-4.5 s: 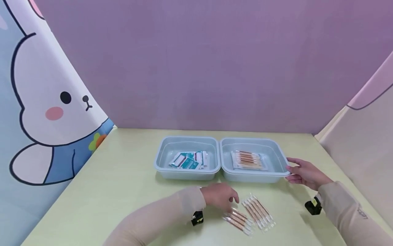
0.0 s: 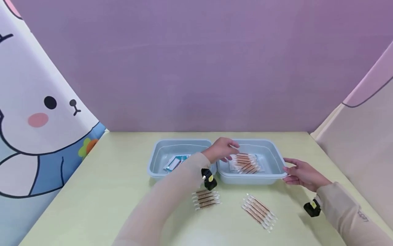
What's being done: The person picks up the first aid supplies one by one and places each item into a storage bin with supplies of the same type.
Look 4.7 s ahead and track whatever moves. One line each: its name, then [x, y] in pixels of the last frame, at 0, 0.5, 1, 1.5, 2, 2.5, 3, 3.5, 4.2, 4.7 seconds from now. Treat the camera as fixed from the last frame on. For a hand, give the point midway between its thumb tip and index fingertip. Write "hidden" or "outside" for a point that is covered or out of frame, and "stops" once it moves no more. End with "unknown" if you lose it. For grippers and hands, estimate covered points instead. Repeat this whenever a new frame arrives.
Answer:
clear pack of brown cotton swabs: [206, 198] [206, 198] [206, 198] [207, 198] [207, 199] [206, 199] [206, 200] [215, 201] [229, 165] [238, 142]
left hand: [239, 150] [215, 180] [198, 192] [196, 196] [194, 201] [194, 203] [194, 204] [207, 197] [219, 162] [228, 139]

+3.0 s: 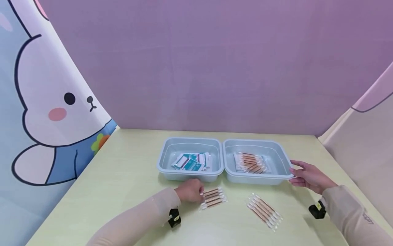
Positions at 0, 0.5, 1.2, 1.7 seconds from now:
clear pack of brown cotton swabs: [213, 197] [221, 198] [237, 165] [246, 143]
left hand: [201, 200] [214, 194] [227, 161] [236, 139]

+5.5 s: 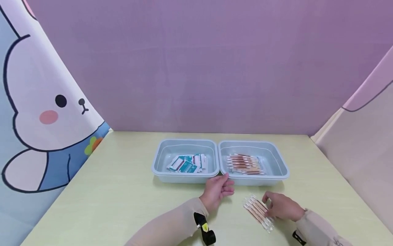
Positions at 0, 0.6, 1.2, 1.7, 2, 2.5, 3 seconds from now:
clear pack of brown cotton swabs: [259, 213] [258, 216] [262, 199] [264, 154] [257, 141] [254, 144] [253, 155]
right hand: [263, 210] [265, 212] [267, 194] [267, 150] [262, 138] [259, 140] [256, 151]

